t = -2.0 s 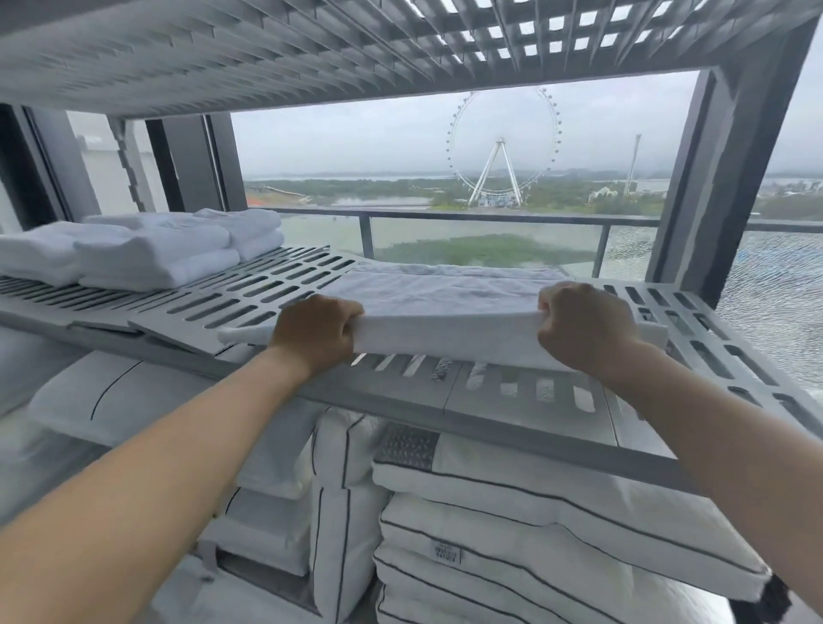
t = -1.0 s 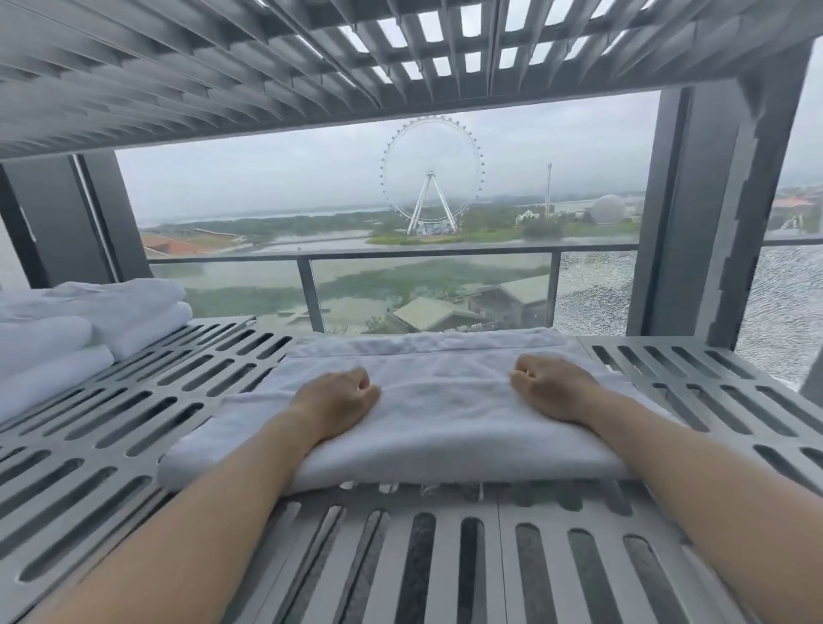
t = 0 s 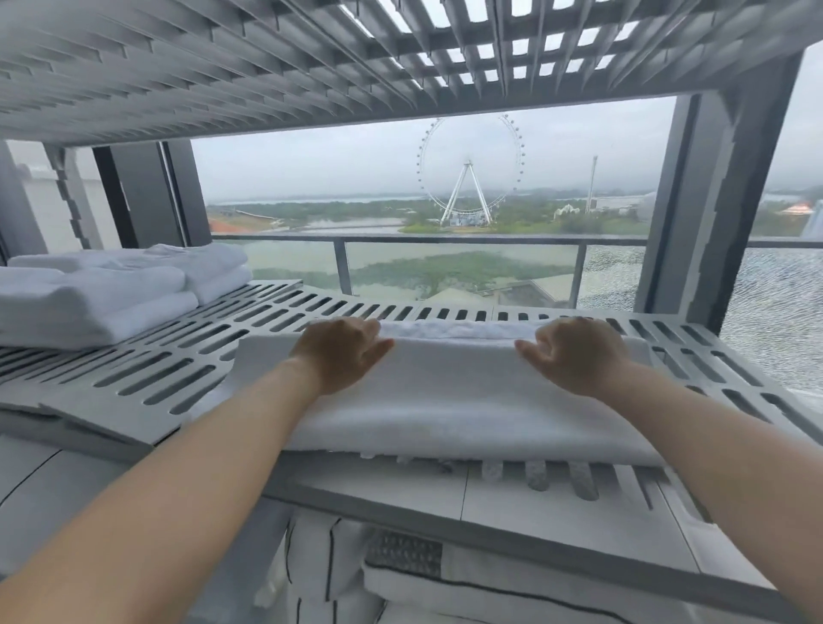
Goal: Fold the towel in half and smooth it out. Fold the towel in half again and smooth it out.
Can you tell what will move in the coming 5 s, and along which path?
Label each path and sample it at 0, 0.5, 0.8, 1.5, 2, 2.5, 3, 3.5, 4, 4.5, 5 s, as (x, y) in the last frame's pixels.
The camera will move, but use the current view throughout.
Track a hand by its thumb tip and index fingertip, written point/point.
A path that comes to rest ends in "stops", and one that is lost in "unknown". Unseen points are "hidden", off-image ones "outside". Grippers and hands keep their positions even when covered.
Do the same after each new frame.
white towel: (447, 389) (435, 389) (435, 392) (445, 373) (440, 367) (441, 362) (427, 354) (425, 375) (428, 366) (427, 364) (426, 358)
left hand: (389, 337)/(365, 338) (369, 370)/(361, 365) (366, 373)/(360, 365) (431, 330)/(439, 324) (435, 324)/(428, 312) (414, 334)/(406, 337) (364, 329)/(331, 334) (301, 368)/(277, 380) (338, 327)/(306, 354) (360, 343)/(332, 357) (363, 334)/(338, 350)
right hand: (521, 335)/(559, 359) (510, 363)/(522, 366) (509, 363)/(522, 368) (455, 329)/(453, 323) (452, 323)/(462, 312) (465, 325)/(480, 341) (482, 311)/(517, 337) (511, 337)/(554, 386) (500, 314)/(536, 352) (493, 337)/(526, 355) (493, 330)/(527, 346)

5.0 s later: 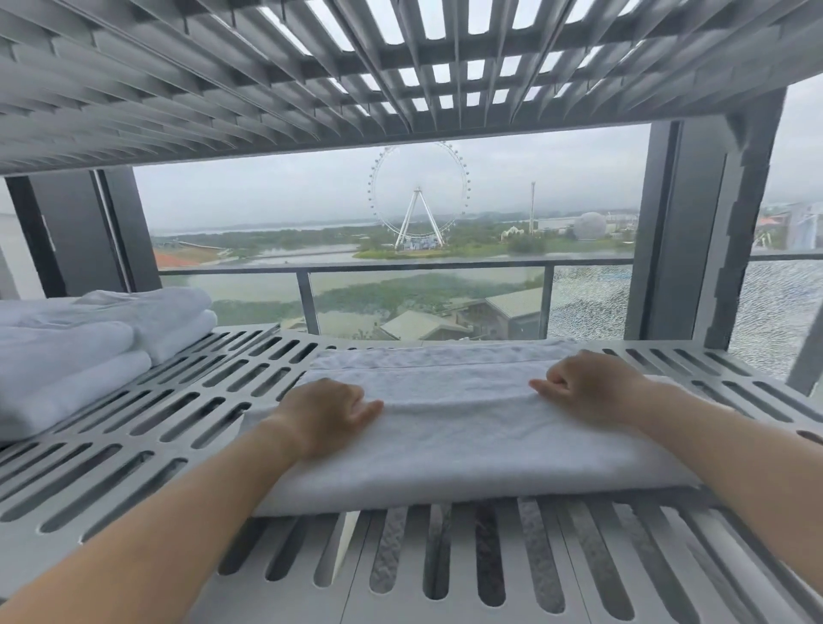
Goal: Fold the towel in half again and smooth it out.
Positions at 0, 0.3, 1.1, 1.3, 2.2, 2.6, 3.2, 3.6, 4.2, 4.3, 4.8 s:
left hand: (380, 396)/(349, 418) (383, 392)/(352, 410) (379, 394)/(350, 412) (394, 393)/(381, 387) (591, 415)/(578, 386) (620, 400)/(602, 419) (449, 421)/(436, 409) (354, 423)/(359, 394) (366, 426)/(365, 392) (384, 407)/(389, 385) (370, 379)/(348, 395)
right hand: (532, 378)/(575, 395) (530, 384)/(572, 403) (526, 387)/(563, 401) (516, 379)/(529, 381) (583, 431)/(570, 397) (576, 427)/(565, 392) (484, 433)/(470, 412) (357, 426)/(360, 396) (387, 413)/(401, 387) (394, 411)/(401, 387) (469, 397)/(483, 402)

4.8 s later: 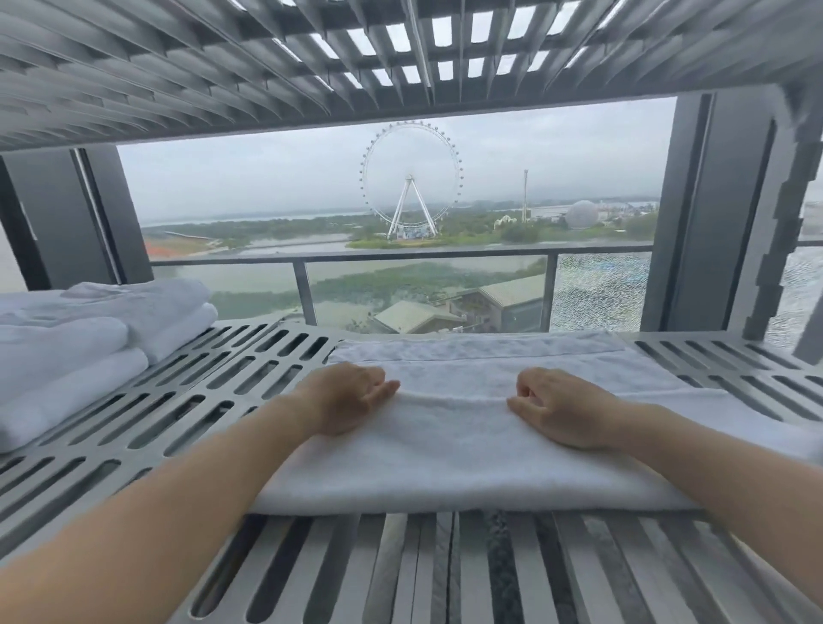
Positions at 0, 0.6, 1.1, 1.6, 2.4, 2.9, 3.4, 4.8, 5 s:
white towel: (495, 414) (499, 418) (499, 418) (494, 415) (500, 416) (515, 439) (530, 472) (546, 485) (540, 488)
left hand: (396, 379)/(371, 397) (472, 419)/(475, 386) (476, 370)/(463, 357) (464, 343)/(457, 332) (394, 344)/(413, 334) (335, 399)/(382, 400) (308, 468)/(334, 463) (426, 451)/(428, 428) (423, 473)/(393, 421)
right hand: (507, 397)/(522, 402) (513, 393)/(511, 385) (513, 360)/(503, 347) (501, 347)/(498, 329) (514, 349)/(519, 328) (620, 413)/(592, 401) (688, 467)/(655, 453) (463, 442)/(427, 429) (426, 452)/(428, 409)

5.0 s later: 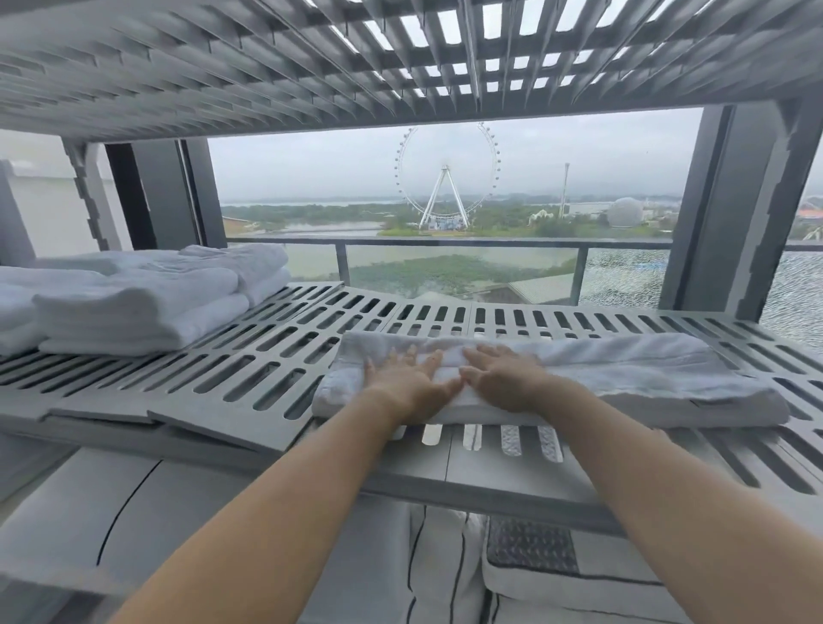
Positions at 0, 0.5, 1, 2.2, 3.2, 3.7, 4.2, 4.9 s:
white towel: (540, 378) (540, 378) (540, 378) (588, 384) (540, 381) stops
left hand: (459, 374)/(438, 347) (439, 364)/(434, 339) (460, 374)/(436, 345) (676, 396)/(659, 394) (634, 383)/(594, 348) (543, 362)/(525, 346) (453, 351)/(441, 335) (423, 359)/(406, 336)
right hand: (461, 366)/(463, 343) (461, 365)/(455, 348) (497, 380)/(504, 354) (710, 391)/(683, 397) (635, 363)/(614, 335) (565, 370)/(546, 355) (447, 350)/(437, 339) (410, 348)/(403, 339)

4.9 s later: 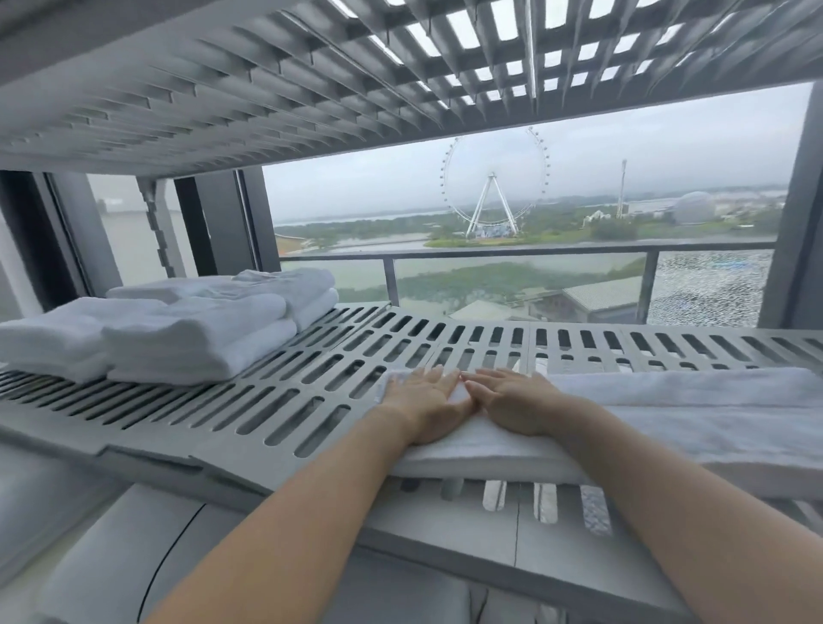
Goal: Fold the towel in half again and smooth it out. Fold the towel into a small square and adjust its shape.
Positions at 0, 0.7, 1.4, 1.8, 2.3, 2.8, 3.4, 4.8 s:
white towel: (624, 427) (624, 427) (624, 427) (636, 431) (638, 435) (618, 420) (553, 412) (505, 388)
left hand: (480, 395)/(458, 366) (552, 396)/(548, 371) (688, 425)/(675, 391) (730, 433)/(707, 397) (739, 434)/(704, 398) (613, 356)/(599, 331) (532, 350)/(535, 345) (415, 345)/(429, 344)
right hand: (463, 381)/(455, 369) (592, 399)/(581, 368) (772, 416)/(736, 403) (818, 417)/outside outside (670, 322)/(683, 313) (558, 397)/(550, 324) (587, 389)/(591, 350)

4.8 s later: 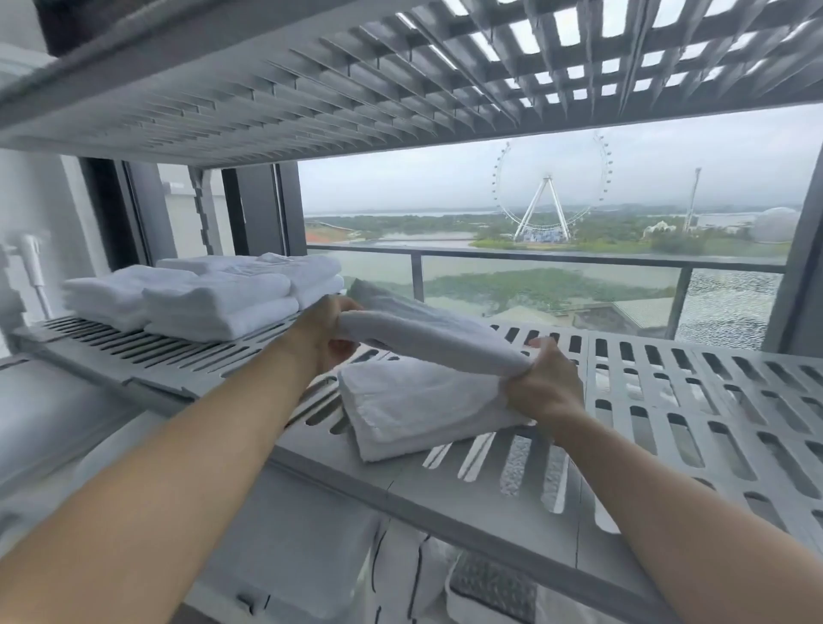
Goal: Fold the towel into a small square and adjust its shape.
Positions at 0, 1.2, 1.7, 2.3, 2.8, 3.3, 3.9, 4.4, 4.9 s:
white towel: (437, 367) (466, 374) (458, 373) (461, 378) (474, 371) (469, 374) (463, 370) (450, 374) (453, 374)
left hand: (359, 321)/(366, 320) (425, 409)/(407, 356) (393, 332)/(390, 320) (446, 426)/(374, 326) (412, 401)/(376, 319) (421, 402)/(372, 338) (407, 388)/(384, 304) (371, 352)/(419, 306) (380, 377)/(410, 368)
right hand: (511, 376)/(525, 344) (526, 386)/(540, 350) (531, 386)/(542, 346) (521, 376)/(537, 367) (556, 370)/(547, 354) (481, 378)/(451, 343) (445, 372)/(430, 331) (522, 364)/(489, 334) (496, 379)/(478, 352)

